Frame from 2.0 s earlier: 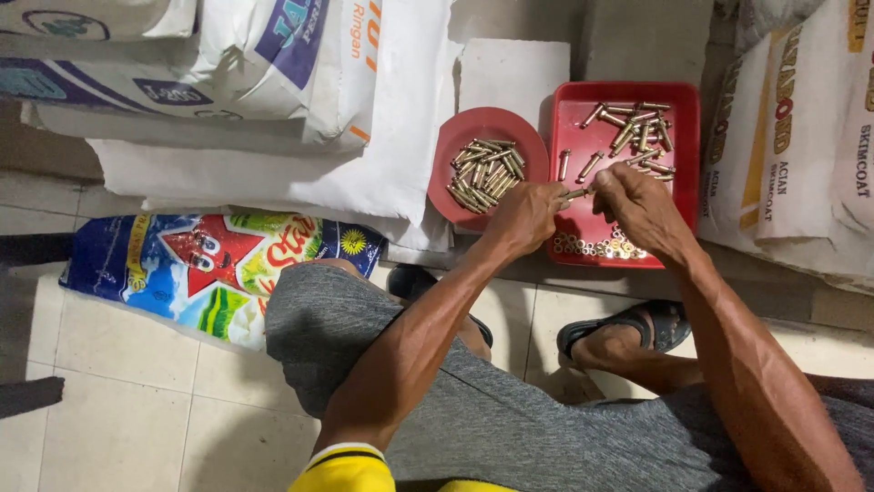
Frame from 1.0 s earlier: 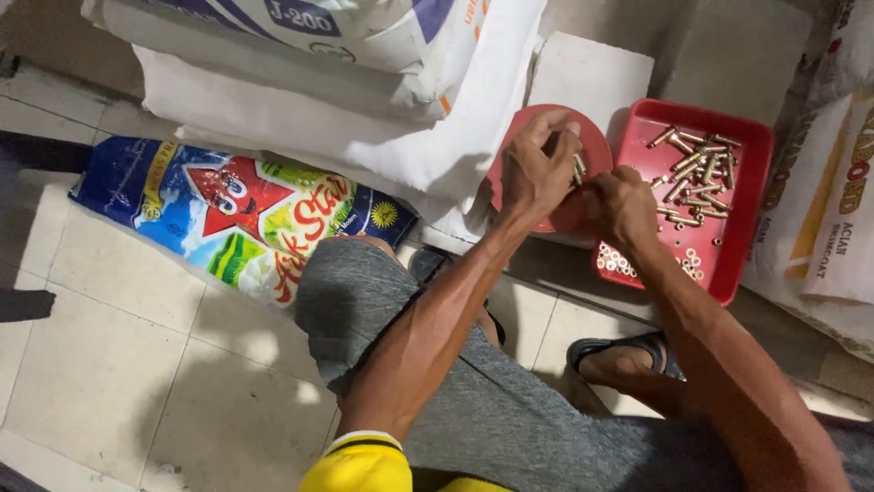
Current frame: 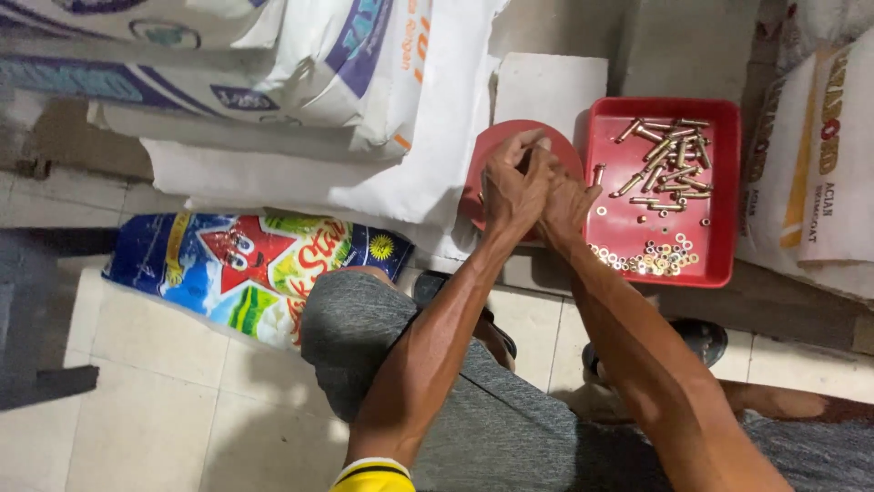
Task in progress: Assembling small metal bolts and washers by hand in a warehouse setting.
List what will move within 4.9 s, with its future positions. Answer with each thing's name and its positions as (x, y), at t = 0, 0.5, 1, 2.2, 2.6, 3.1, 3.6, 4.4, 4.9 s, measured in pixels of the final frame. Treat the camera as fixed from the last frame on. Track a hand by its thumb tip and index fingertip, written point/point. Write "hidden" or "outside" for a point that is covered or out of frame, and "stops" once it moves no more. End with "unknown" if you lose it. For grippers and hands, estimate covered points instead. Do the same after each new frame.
brass anchor bolt: hidden hidden hidden (626, 209) (625, 213) (637, 227) (639, 217) (633, 220) (638, 225)
left hand: (544, 144)/(545, 133) (552, 140)/(553, 131) (540, 142)/(541, 133) (624, 219)/(623, 210) (619, 228)/(615, 218) (634, 238)/(638, 233) (633, 228)/(639, 218) (625, 237)/(628, 226) (628, 242)/(630, 237)
right hand: (541, 182)/(540, 189) (545, 186)/(546, 191) (525, 204)/(538, 175) (681, 250)/(683, 241) (680, 236)/(686, 230) (657, 226)/(661, 208) (667, 250)/(664, 235) (662, 238)/(663, 228) (660, 223)/(656, 209)

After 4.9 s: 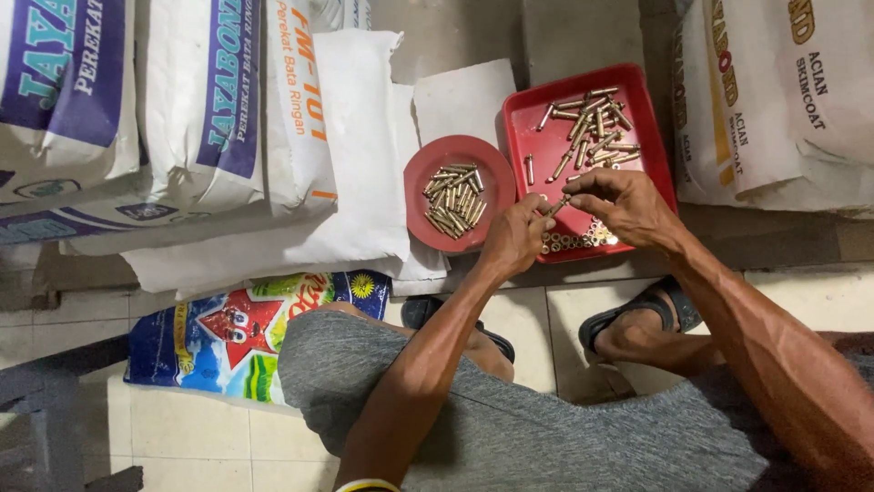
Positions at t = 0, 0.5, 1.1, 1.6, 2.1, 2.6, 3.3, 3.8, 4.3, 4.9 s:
brass anchor bolt: hidden hidden hidden hidden hidden hidden (507, 195) (568, 212) (548, 201) (549, 205)
left hand: (556, 226)/(557, 220) (549, 228)/(555, 221) (542, 229)/(551, 217) (511, 211)/(495, 193) (412, 177)/(408, 168) (421, 172)/(418, 162) (492, 195)/(500, 189) (559, 223)/(563, 212) (543, 216)/(546, 203) (547, 219)/(547, 210)
right hand: (573, 202)/(566, 190) (569, 205)/(570, 207) (566, 202)/(570, 211) (556, 200)/(554, 207) (507, 209)/(499, 198) (493, 221)/(483, 212) (517, 191)/(512, 189) (581, 181)/(584, 188) (610, 229)/(615, 210) (582, 194)/(588, 185)

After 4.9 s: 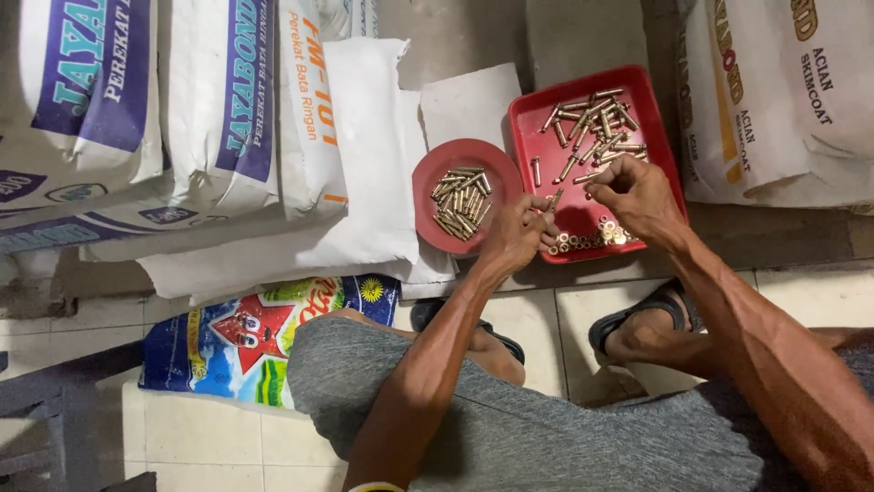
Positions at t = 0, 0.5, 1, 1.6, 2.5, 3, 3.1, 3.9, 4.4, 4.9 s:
brass anchor bolt: (553, 202) (560, 212) (554, 198) (554, 199) (561, 212) (566, 217) (566, 218) (563, 210) (554, 195) (563, 192)
small metal washer: hidden (566, 206) (558, 190) (560, 191) hidden hidden hidden hidden hidden hidden
small metal nut: hidden hidden hidden (577, 180) (569, 205) (578, 210) (577, 212) (578, 202) (565, 184) hidden
left hand: (552, 216)/(552, 207) (558, 223)/(561, 212) (548, 214)/(549, 205) (550, 214)/(552, 206) (554, 221)/(559, 216) (558, 227)/(560, 220) (559, 231)/(559, 223) (548, 219)/(556, 214) (541, 210)/(547, 205) (531, 193)/(516, 170)
right hand: (586, 191)/(592, 182) (566, 214)/(562, 198) (607, 226)/(596, 215) (579, 180)/(586, 170) (572, 209)/(575, 192) (579, 218)/(578, 204) (577, 222)/(576, 206) (583, 193)/(588, 226) (582, 162)/(572, 183) (581, 189)/(582, 190)

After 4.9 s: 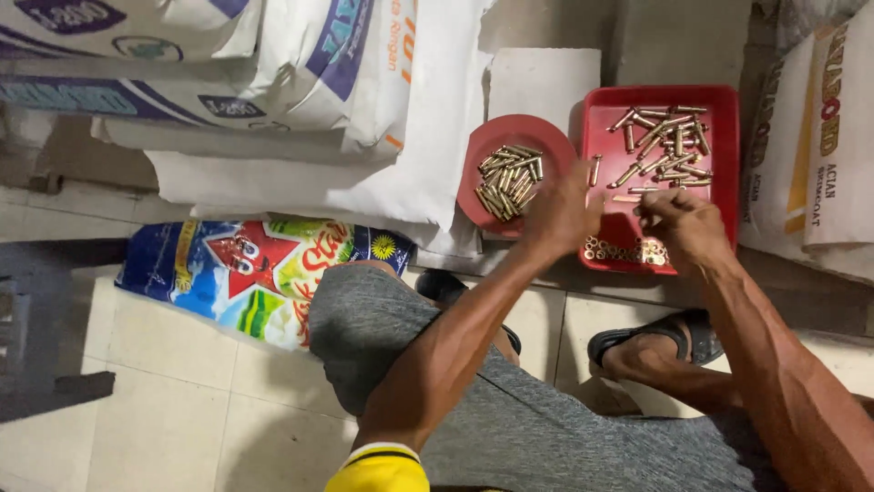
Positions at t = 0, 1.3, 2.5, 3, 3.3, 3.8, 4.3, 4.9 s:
brass anchor bolt: hidden hidden (609, 200) (627, 218) (631, 221) (612, 203) (616, 210) (635, 216)
small metal washer: hidden hidden hidden (655, 217) (650, 217) (619, 197) (625, 205) hidden
left hand: (603, 191)/(592, 164) (544, 130)/(543, 121) (604, 216)/(601, 209) (622, 230)/(615, 222) (631, 235)/(624, 224) (610, 217)/(611, 209) (610, 226)/(611, 218) (618, 231)/(622, 226)
right hand: (646, 201)/(648, 202) (541, 214)/(534, 195) (641, 254)/(643, 238) (663, 220)/(670, 216) (647, 219)/(655, 201) (640, 212)/(641, 206) (634, 243)/(637, 232) (659, 209)/(654, 195)

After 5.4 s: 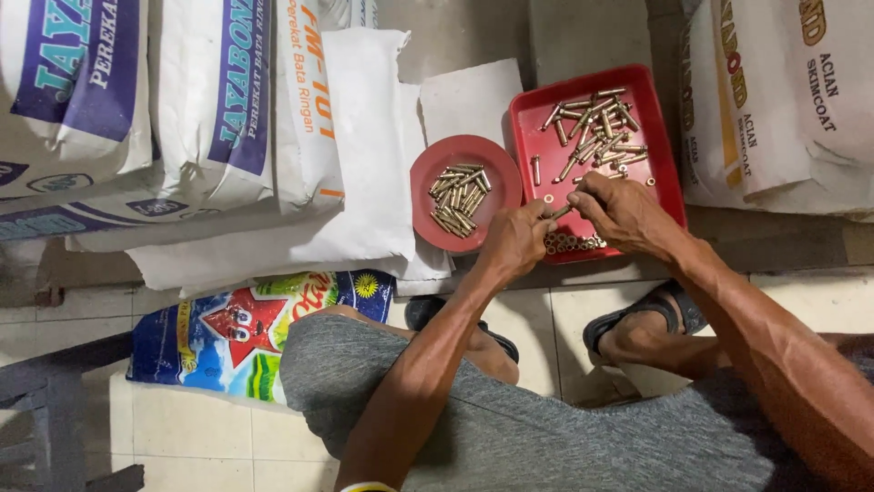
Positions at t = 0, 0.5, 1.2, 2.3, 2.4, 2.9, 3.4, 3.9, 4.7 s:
brass anchor bolt: (561, 212) (567, 207) (549, 197) (551, 214) (555, 219) hidden hidden hidden hidden
small metal nut: (572, 204) (579, 202) (558, 190) hidden hidden hidden hidden hidden hidden
left hand: (550, 226)/(556, 219) (552, 228)/(563, 221) (546, 213)/(549, 209) (558, 227)/(548, 219) (542, 208)/(529, 194) (362, 137)/(375, 123) (360, 138)/(373, 124) (532, 201)/(541, 193) (556, 215)/(556, 203)
right hand: (576, 195)/(583, 204) (590, 184)/(595, 222) (604, 157)/(581, 197) (555, 212)/(551, 209) (563, 209)/(563, 206) (524, 157)/(522, 133) (458, 187)/(443, 161) (551, 202)/(543, 192) (622, 225)/(620, 215)

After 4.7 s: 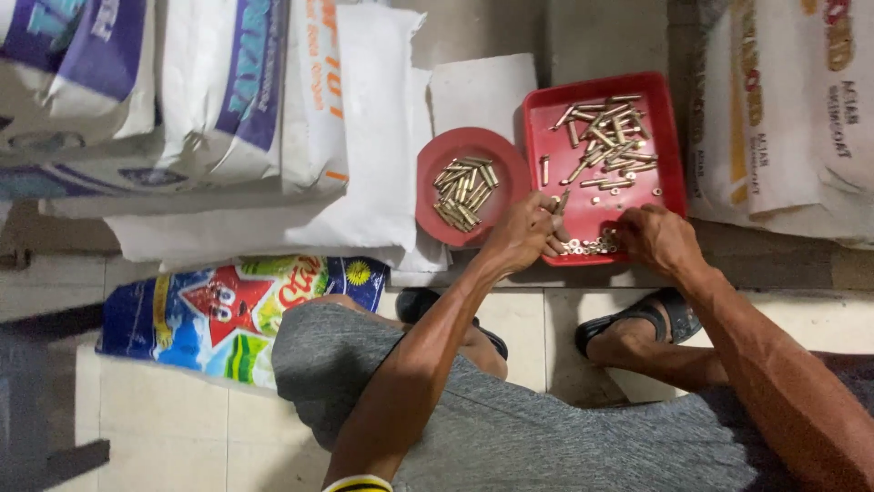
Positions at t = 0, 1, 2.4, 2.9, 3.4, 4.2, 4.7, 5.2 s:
brass anchor bolt: (561, 204) (590, 214) (563, 208) (569, 200) (589, 207) (579, 200) (571, 198) (565, 211)
small metal washer: hidden (608, 201) (567, 203) (574, 195) hidden hidden hidden hidden
small metal nut: hidden hidden hidden (609, 179) (601, 200) (594, 191) (580, 191) hidden
left hand: (562, 220)/(561, 207) (587, 230)/(580, 220) (562, 221)/(562, 215) (570, 214)/(573, 209) (580, 219)/(585, 217) (567, 218)/(569, 217) (564, 212)/(565, 213) (557, 217)/(546, 191)
right hand: (622, 234)/(620, 224) (608, 205)/(614, 198) (599, 212)/(590, 198) (615, 172)/(610, 165) (602, 195)/(596, 187) (605, 175)/(596, 201) (625, 167)/(609, 206) (578, 209)/(577, 208)

